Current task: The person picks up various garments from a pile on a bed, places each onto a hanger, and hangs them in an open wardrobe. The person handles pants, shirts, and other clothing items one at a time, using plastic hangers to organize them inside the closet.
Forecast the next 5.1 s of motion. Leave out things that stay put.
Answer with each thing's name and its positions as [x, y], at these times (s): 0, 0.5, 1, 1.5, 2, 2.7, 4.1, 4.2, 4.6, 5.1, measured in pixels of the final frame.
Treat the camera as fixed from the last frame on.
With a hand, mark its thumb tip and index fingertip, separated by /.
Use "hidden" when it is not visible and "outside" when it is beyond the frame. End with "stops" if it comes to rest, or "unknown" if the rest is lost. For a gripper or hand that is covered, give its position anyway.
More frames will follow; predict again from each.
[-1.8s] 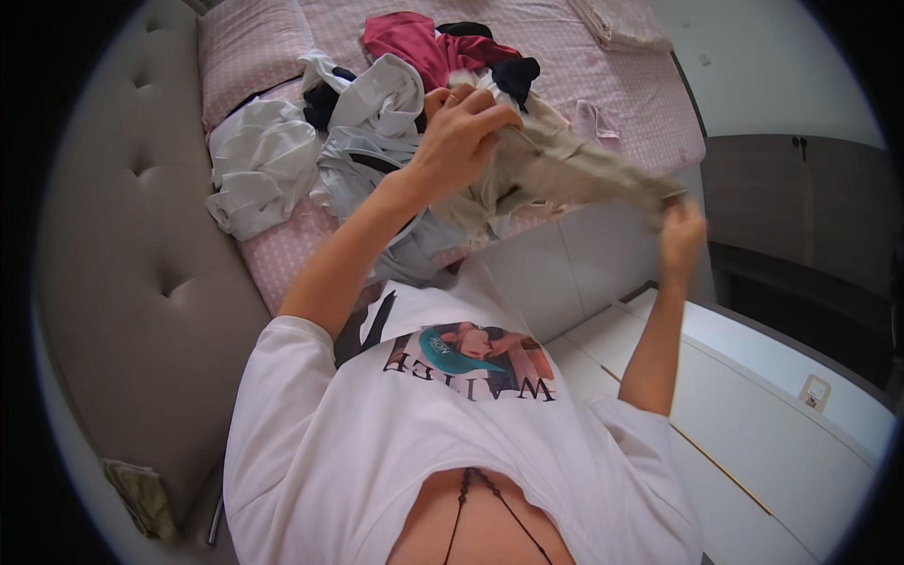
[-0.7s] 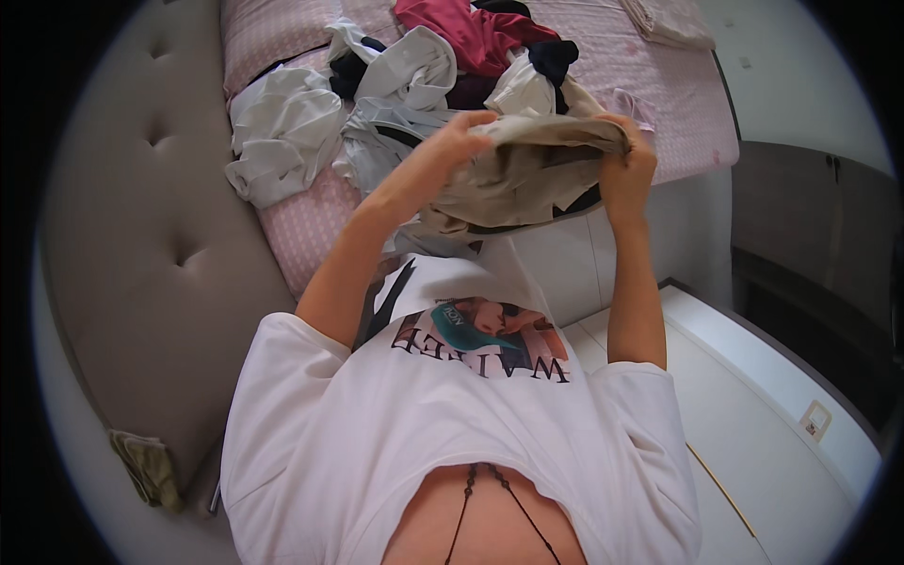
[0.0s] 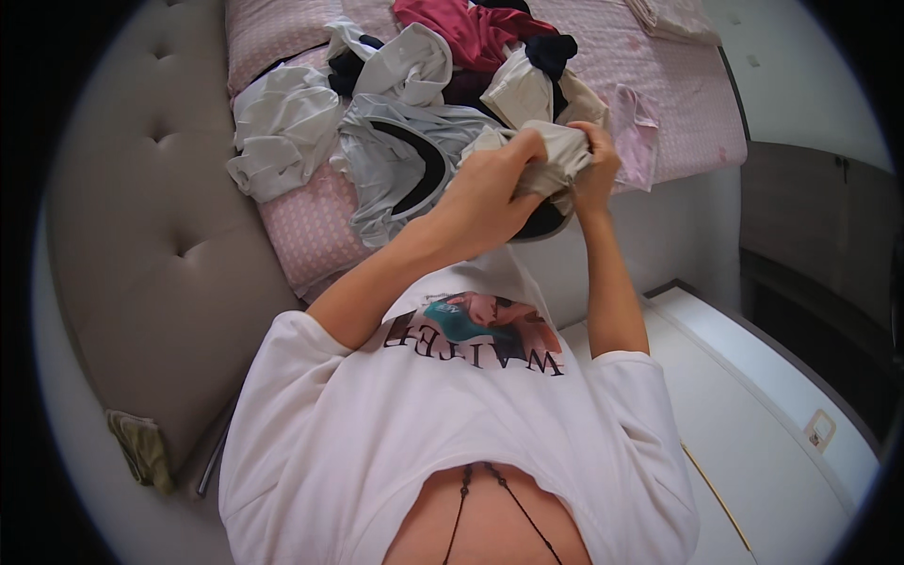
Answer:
beige hooded jacket with visor: [548, 167] [508, 180] [516, 185] [510, 195] [496, 203] [484, 202] [392, 199] [386, 201] [379, 199] [393, 184]
light blue-gray jacket: [395, 158] [395, 158] [395, 158] [395, 158] [395, 158] [395, 158] [395, 158] [395, 158] [390, 138] [364, 142]
left hand: [525, 186]/[536, 156] [474, 195]/[489, 167] [461, 199]/[480, 176] [470, 248]/[479, 218] [471, 250]/[480, 225] [456, 241]/[463, 220] [397, 234]/[394, 224] [391, 239]/[388, 230] [389, 242]/[387, 226] [383, 189]/[375, 172]
right hand: [565, 149]/[574, 122] [537, 195]/[536, 155] [542, 188]/[553, 166] [547, 177]/[566, 166] [537, 203]/[547, 185] [527, 209]/[530, 179] [345, 229]/[350, 195] [339, 219]/[349, 190] [363, 203]/[365, 201] [412, 197]/[404, 190]

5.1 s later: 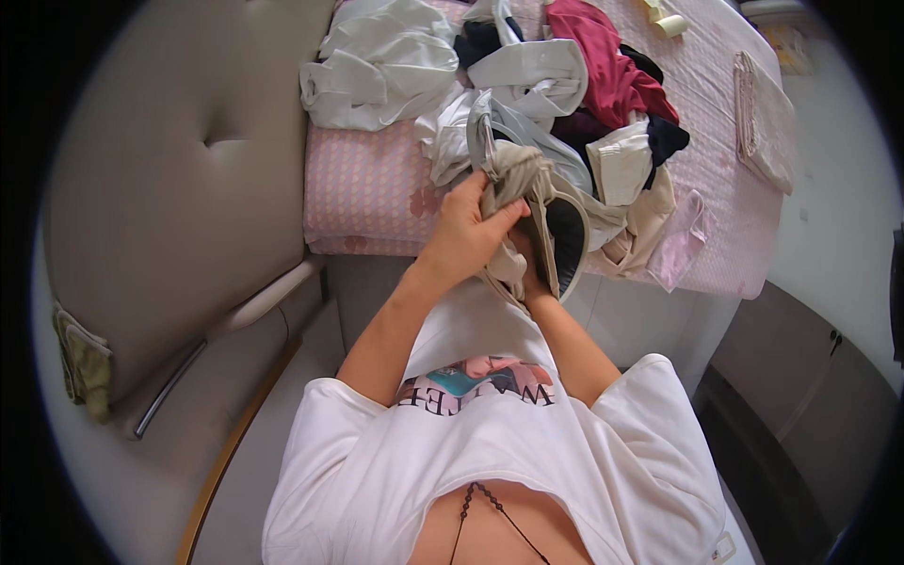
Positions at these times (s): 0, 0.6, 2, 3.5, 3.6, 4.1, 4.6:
beige hooded jacket with visor: [534, 205] [544, 213] [606, 208] [595, 242] [604, 257] [621, 349] [659, 402]
light blue-gray jacket: [487, 130] [596, 188] [588, 130] [621, 354] [626, 367] [617, 447] [587, 478]
pink plastic hanger: hidden hidden [688, 217] [664, 374] [660, 389] [621, 469] [606, 497]
left hand: [523, 204]/[518, 179] [558, 174]/[553, 147] [547, 185]/[543, 168] [622, 143]/[581, 140] [621, 162]/[606, 156] [650, 297]/[652, 286] [733, 335]/[734, 324]
right hand: [514, 214]/[504, 201] [571, 225]/[555, 234] [691, 215]/[666, 227] [676, 385]/[651, 389] [668, 406]/[645, 408] [623, 479]/[612, 478] [609, 508]/[595, 504]

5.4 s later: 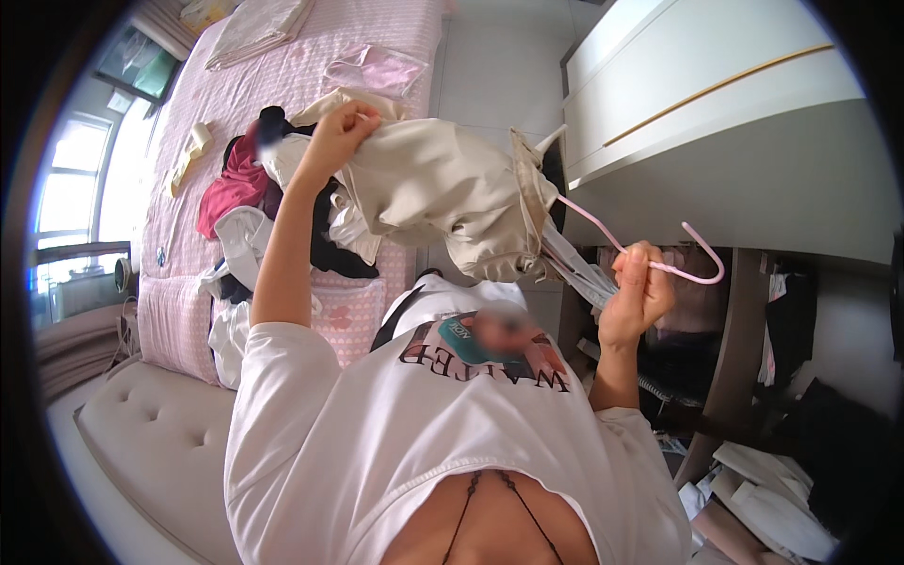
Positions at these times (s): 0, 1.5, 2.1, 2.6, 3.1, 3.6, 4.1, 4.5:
beige hooded jacket with visor: [438, 191] [483, 234] [466, 164] [461, 155] [448, 194] [465, 197] [481, 192] [486, 197]
light blue-gray jacket: [576, 266] [550, 265] [565, 216] [553, 218] [550, 237] [519, 221] [518, 210] [452, 261]
pink plastic hanger: [621, 250] [598, 248] [603, 124] [536, 86] [478, 62] [482, 85] [496, 90] [440, 138]
left hand: [376, 119]/[376, 121] [474, 164]/[477, 141] [543, 259]/[557, 244] [526, 271]/[530, 267] [530, 304]/[545, 301] [553, 292]/[573, 265] [484, 232]/[480, 224] [417, 247]/[429, 200]
right hand: [636, 247]/[621, 263] [611, 245]/[609, 270] [625, 107]/[610, 146] [582, 43]/[570, 84] [498, 44]/[497, 74] [479, 80]/[484, 109] [485, 98]/[491, 115] [422, 164]/[438, 155]

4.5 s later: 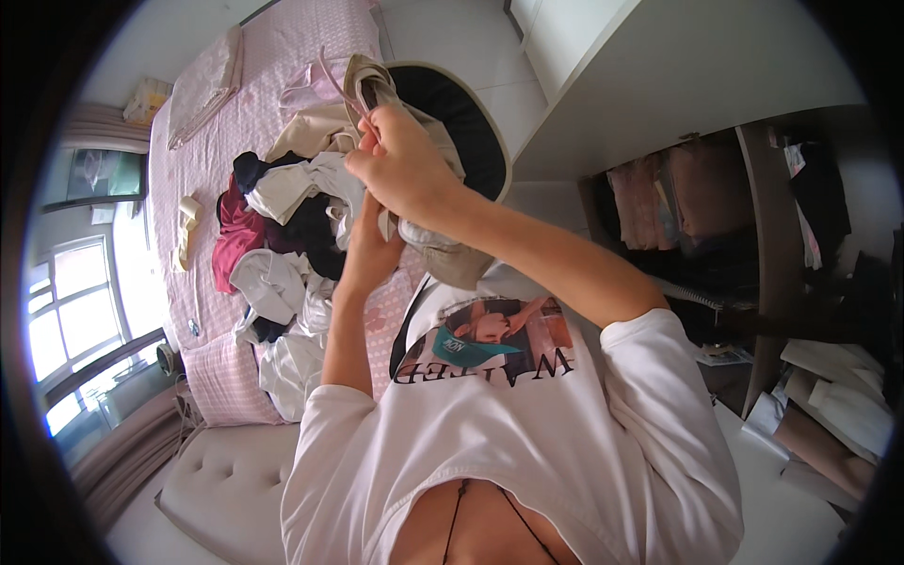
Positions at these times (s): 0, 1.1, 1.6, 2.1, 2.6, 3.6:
beige hooded jacket with visor: [438, 155] [414, 191] [443, 175] [424, 192] [417, 195] [430, 196]
light blue-gray jacket: [421, 230] [389, 277] [368, 281] [365, 282] [427, 213] hidden
pink plastic hanger: [360, 120] [361, 166] [373, 193] [372, 178] [409, 122] [419, 106]
left hand: [396, 230]/[389, 181] [364, 182]/[386, 176] [365, 210]/[385, 214] [367, 191]/[389, 195] [417, 120]/[433, 105] [433, 120]/[444, 103]
right hand: [352, 151]/[367, 136] [439, 138]/[445, 127] [506, 93]/[510, 74] [479, 74]/[484, 67] [440, 187]/[448, 158] [480, 174]/[486, 164]

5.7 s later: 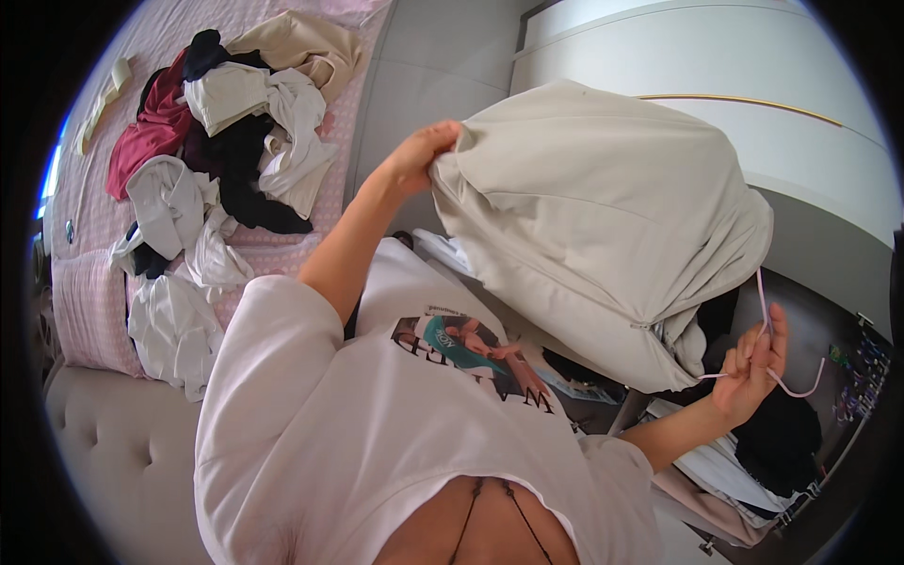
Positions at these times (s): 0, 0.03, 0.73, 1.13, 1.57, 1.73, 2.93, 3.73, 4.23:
beige hooded jacket with visor: [600, 226] [603, 226] [591, 224] [574, 229] [576, 225] [559, 228] [560, 230] [523, 229] [530, 220]
light blue-gray jacket: [442, 251] [443, 250] [447, 228] [449, 215] [452, 200] hidden hidden [448, 218] hidden
pink plastic hanger: [763, 332] [761, 330] [725, 325] [707, 330] [704, 337] [694, 335] [693, 340] [622, 314] [655, 313]
left hand: [460, 123]/[471, 130] [469, 135]/[481, 143] [461, 116]/[500, 124] [481, 151]/[506, 159] [481, 96]/[495, 98] [451, 102]/[464, 100] [430, 129]/[450, 131] [471, 82]/[478, 89] [360, 30]/[368, 35]
right hand: [768, 337]/[775, 306] [765, 336]/[772, 304] [729, 322]/[731, 300] [712, 331]/[718, 303] [708, 342]/[718, 315] [702, 335]/[712, 310] [696, 349]/[704, 322] [625, 309]/[628, 291] [654, 314]/[658, 295]

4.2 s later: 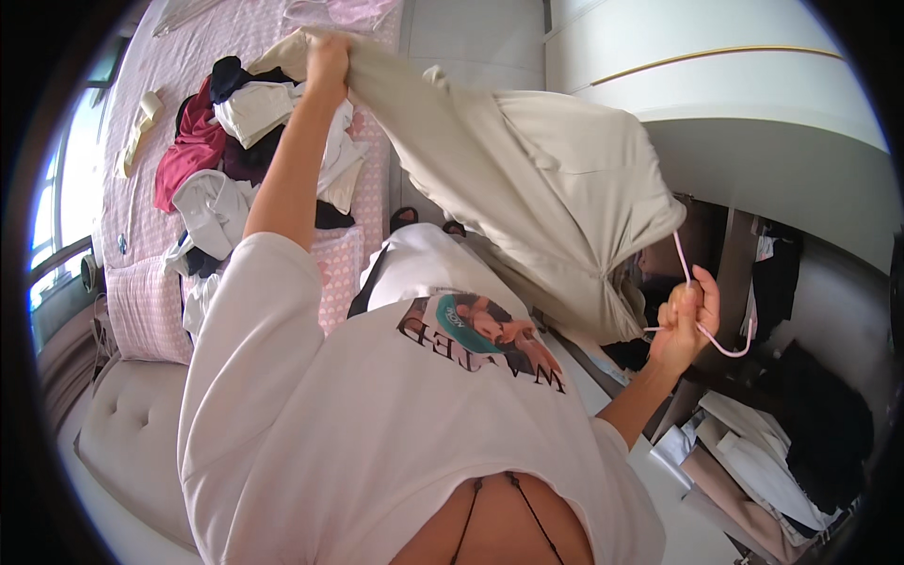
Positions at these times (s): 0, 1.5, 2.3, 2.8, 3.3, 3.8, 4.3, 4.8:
beige hooded jacket with visor: [537, 191] [570, 267] [590, 254] [591, 251] [578, 249] [610, 259] [604, 260] [632, 258]
pink plastic hanger: [688, 290] [692, 344] [631, 275] [645, 270] [645, 271] [653, 269] [671, 275] [754, 316]
left hand: [356, 36]/[365, 39] [554, 226]/[537, 219] [568, 158]/[586, 130] [586, 154]/[589, 128] [589, 162]/[575, 136] [608, 193]/[613, 174] [675, 159]/[657, 142] [609, 165]/[592, 115]
right hand: [686, 290]/[691, 269] [693, 347]/[703, 338] [634, 277]/[635, 274] [650, 276]/[645, 277] [651, 279]/[647, 281] [652, 273]/[649, 278] [676, 283]/[672, 284] [756, 321]/[755, 313]

